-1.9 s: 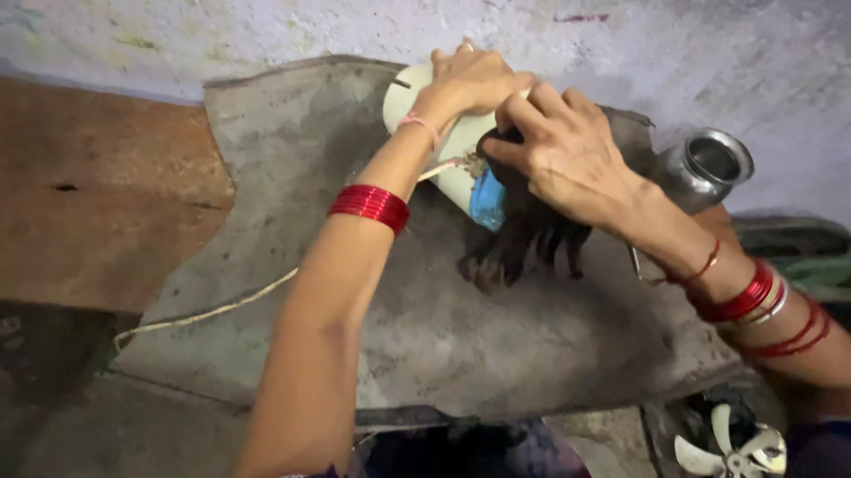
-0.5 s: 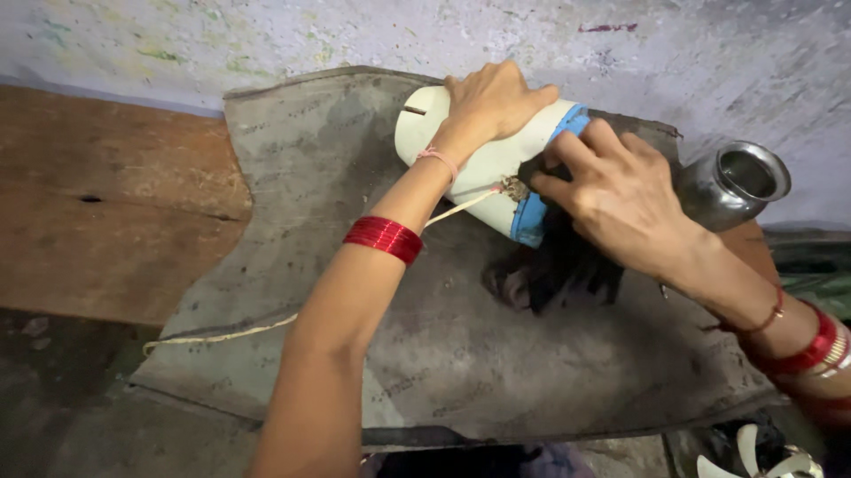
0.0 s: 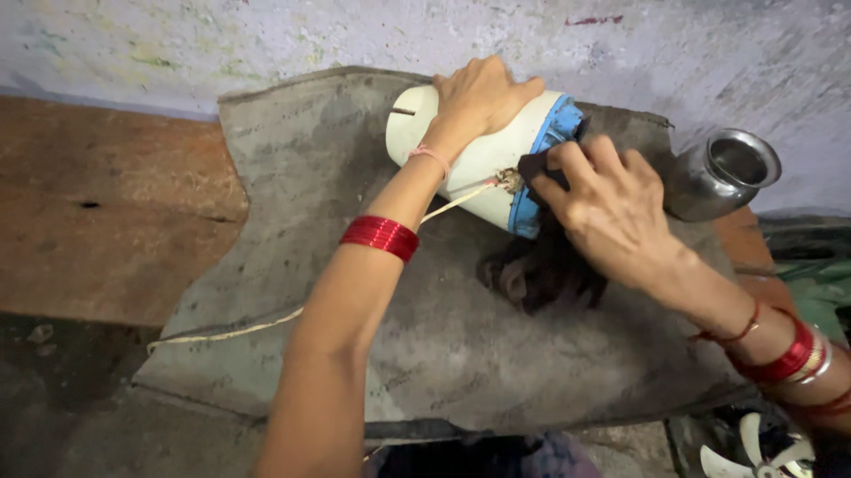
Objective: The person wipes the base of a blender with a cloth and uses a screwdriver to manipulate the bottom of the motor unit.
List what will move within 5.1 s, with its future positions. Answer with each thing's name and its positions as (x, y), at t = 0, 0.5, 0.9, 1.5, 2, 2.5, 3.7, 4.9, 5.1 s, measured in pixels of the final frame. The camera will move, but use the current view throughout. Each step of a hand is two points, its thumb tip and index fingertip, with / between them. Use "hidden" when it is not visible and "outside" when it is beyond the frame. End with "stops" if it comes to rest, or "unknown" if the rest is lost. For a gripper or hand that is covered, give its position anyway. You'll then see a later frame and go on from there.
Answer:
dark brown cloth: (545, 263) (543, 269) (529, 268) (549, 273) (545, 277) (541, 289) (546, 289) (538, 296) (529, 293)
right hand: (556, 196)/(536, 177) (555, 207)/(530, 180) (545, 222)/(528, 191) (536, 189)/(512, 159) (551, 182)/(525, 162) (552, 251)/(523, 232) (568, 227)/(542, 207) (549, 214)/(539, 193) (539, 227)/(533, 210)

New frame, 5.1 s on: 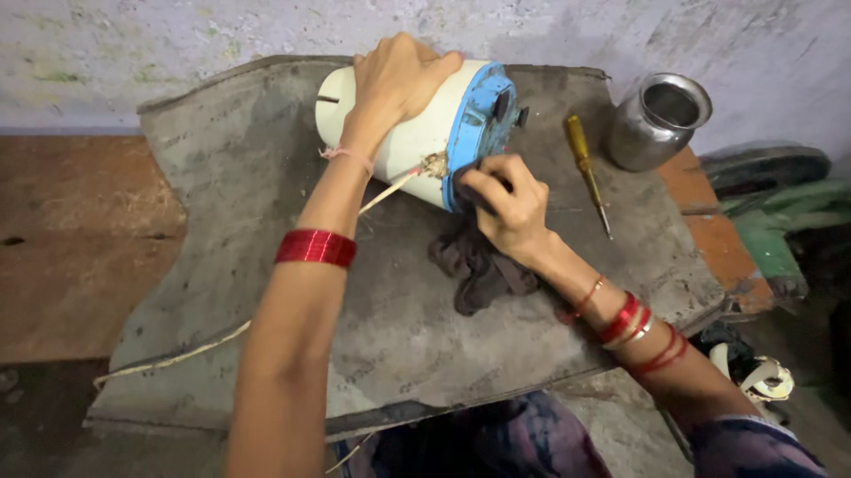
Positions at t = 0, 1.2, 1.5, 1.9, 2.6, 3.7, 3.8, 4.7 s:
cream and blue blender motor unit: (420, 129) (419, 134) (414, 133) (411, 134) (415, 140) (399, 152) stops
dark brown cloth: (479, 259) (510, 224) (513, 205) (511, 215) (504, 212) (495, 226) stops
left hand: (457, 62)/(436, 78) (449, 87)/(432, 70) (447, 98)/(433, 72) (441, 105)/(431, 73) (430, 104)/(424, 77) (457, 130)/(442, 87) (454, 111)/(446, 88) (448, 84)/(450, 83)
right hand: (480, 192)/(468, 175) (528, 121)/(526, 105) (529, 94)/(516, 66) (515, 108)/(496, 90) (535, 117)/(530, 92) (484, 123)/(487, 115) (495, 106)/(496, 100) (487, 114)/(485, 104)

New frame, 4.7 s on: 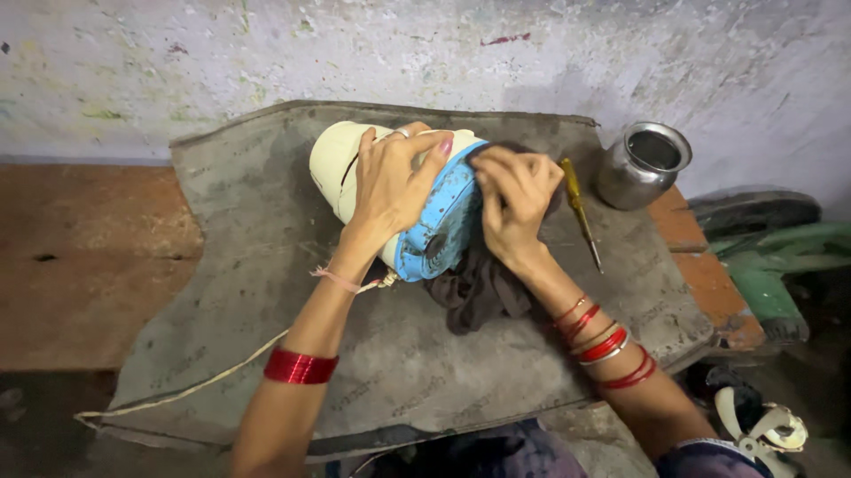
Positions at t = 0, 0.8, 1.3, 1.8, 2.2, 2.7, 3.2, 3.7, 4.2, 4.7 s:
dark brown cloth: (481, 272) (472, 273) (470, 285) (477, 287) (477, 293) (477, 286) (512, 255) (540, 259) (567, 238) (507, 297)
right hand: (482, 168)/(480, 160) (467, 186)/(464, 174) (466, 208)/(452, 194) (473, 197)/(459, 183) (467, 207)/(452, 194) (482, 192)/(463, 176) (572, 195)/(559, 185) (618, 224)/(590, 209) (576, 224)/(567, 217) (551, 346)/(541, 336)

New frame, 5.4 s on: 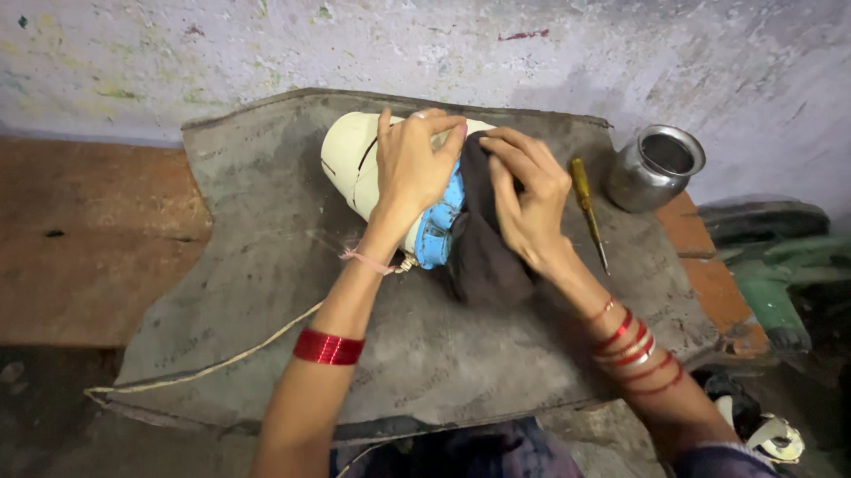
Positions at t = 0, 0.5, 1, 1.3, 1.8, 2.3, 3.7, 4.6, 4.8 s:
cream and blue blender motor unit: (415, 181) (416, 183) (420, 175) (421, 169) (413, 176) (420, 179) (428, 200) (434, 175) (441, 174)
dark brown cloth: (484, 239) (499, 243) (497, 236) (489, 235) (474, 262) (478, 257) (503, 249) stops
left hand: (464, 126)/(461, 121) (463, 132)/(467, 127) (465, 124)/(467, 123) (460, 122)/(466, 120) (466, 122)/(466, 124) (466, 125)/(467, 122) (423, 162)/(427, 147) (380, 131)/(392, 131) (365, 157)/(346, 143)
right hand: (488, 156)/(487, 138) (520, 154)/(510, 140) (520, 157)/(502, 138) (500, 168)/(491, 158) (489, 183)/(473, 177) (486, 198)/(467, 195) (532, 165)/(539, 154) (532, 189)/(508, 185) (546, 180)/(536, 164)

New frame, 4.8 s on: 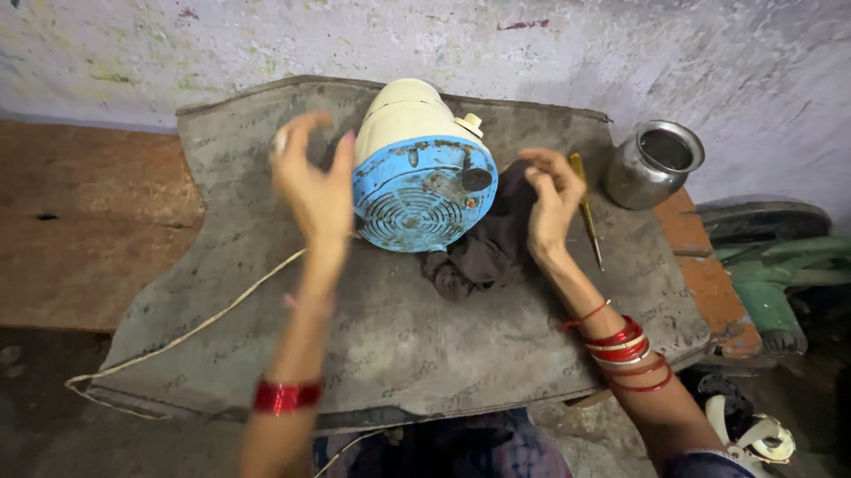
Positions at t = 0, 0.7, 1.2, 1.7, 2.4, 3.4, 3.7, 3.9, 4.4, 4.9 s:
cream and blue blender motor unit: (418, 167) (418, 167) (409, 159) (419, 153) (437, 150) (428, 143) (431, 145) stops
dark brown cloth: (484, 247) (466, 256) (409, 221) (420, 214) (444, 254) (427, 250) (443, 239) (451, 235) (446, 246) (454, 236)
left hand: (346, 147)/(326, 132) (434, 233)/(423, 227) (456, 159)/(445, 126) (474, 180)/(483, 152) (440, 208)/(438, 185) (485, 206)/(489, 164) (480, 213)/(448, 173) (490, 219)/(473, 158) (494, 214)/(491, 169) (497, 217)/(494, 156)
right hand: (532, 174)/(523, 157) (561, 157)/(562, 149) (487, 121)/(464, 103) (503, 146)/(485, 131) (504, 136)/(487, 125) (508, 143)/(492, 132) stops

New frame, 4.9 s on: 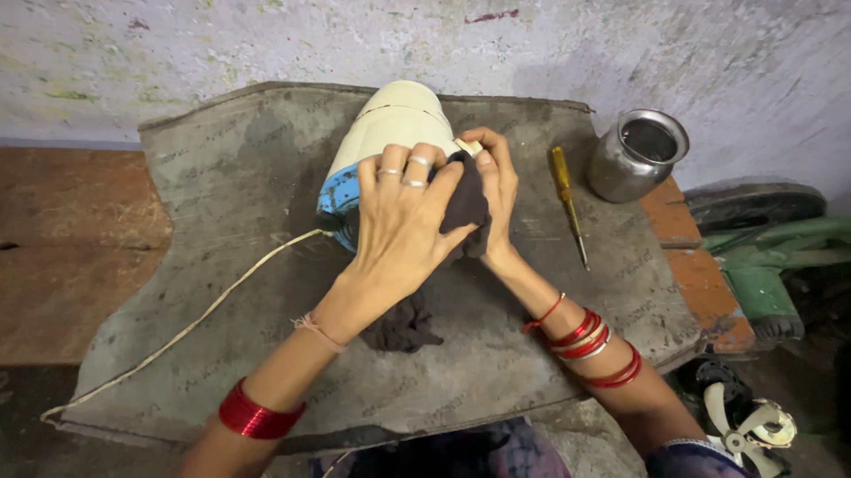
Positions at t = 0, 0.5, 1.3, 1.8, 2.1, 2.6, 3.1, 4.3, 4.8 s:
cream and blue blender motor unit: (398, 159) (395, 163) (390, 172) (389, 177) (396, 184) (392, 196) stops
dark brown cloth: (425, 252) (417, 261) (385, 254) (385, 261) (376, 274) (370, 311) (355, 313) stops
yellow-handled screwdriver: (568, 203) (568, 203) (568, 203) (568, 203) (568, 203) (568, 203) (559, 214) (520, 313) (500, 303)
left hand: (469, 231)/(459, 169) (455, 224)/(427, 179) (464, 180)/(449, 137) (439, 176)/(432, 143) (383, 177)/(362, 155) (353, 275)/(333, 266) (387, 231)/(313, 172) (426, 216)/(359, 158) (427, 222)/(364, 161)
right hand: (484, 154)/(466, 140) (480, 159)/(463, 144) (480, 162)/(466, 139) (470, 160)/(454, 147) (465, 163)/(448, 147) (527, 213)/(563, 204) (558, 231)/(576, 207) (492, 253)/(505, 258) (479, 245)/(487, 255)

